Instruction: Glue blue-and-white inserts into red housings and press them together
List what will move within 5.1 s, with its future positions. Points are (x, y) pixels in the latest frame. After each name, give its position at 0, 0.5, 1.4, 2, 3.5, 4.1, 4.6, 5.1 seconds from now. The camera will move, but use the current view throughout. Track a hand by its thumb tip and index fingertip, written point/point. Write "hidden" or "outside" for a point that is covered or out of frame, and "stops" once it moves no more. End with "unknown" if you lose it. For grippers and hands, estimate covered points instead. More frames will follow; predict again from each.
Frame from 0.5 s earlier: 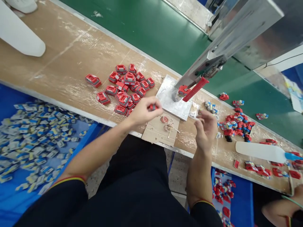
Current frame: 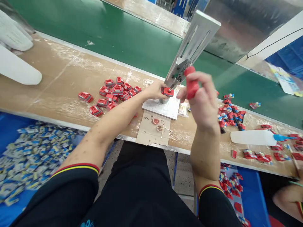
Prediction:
red plastic housing: (167, 91) (167, 91) (166, 91) (167, 92) (137, 135) (142, 136) (146, 139) (145, 140)
red-handled press lever: (191, 82) (190, 80) (181, 88) (175, 92) (170, 90) stops
thin glue applicator stick: (166, 129) (166, 129) (166, 129) (166, 129) (163, 127) (163, 128) (164, 141) (153, 141)
left hand: (166, 99)/(166, 95) (166, 99)/(166, 95) (166, 97)/(162, 95) (165, 98)/(164, 96) (133, 129)/(142, 129) (145, 141)/(142, 134) (147, 146)/(145, 138) (147, 147)/(145, 138)
right hand: (193, 88)/(181, 80) (193, 89)/(180, 76) (184, 99)/(175, 90) (170, 105)/(168, 100) (161, 126)/(160, 127) (162, 126)/(161, 128) (164, 139)/(168, 141) (155, 139)/(158, 141)

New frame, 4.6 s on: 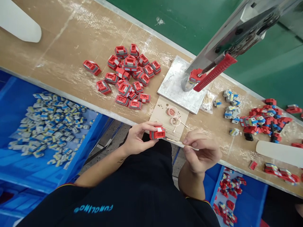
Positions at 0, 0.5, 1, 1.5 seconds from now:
thin glue applicator stick: (183, 145) (168, 140) stops
right hand: (185, 143)/(190, 148) (171, 139)/(175, 144) stops

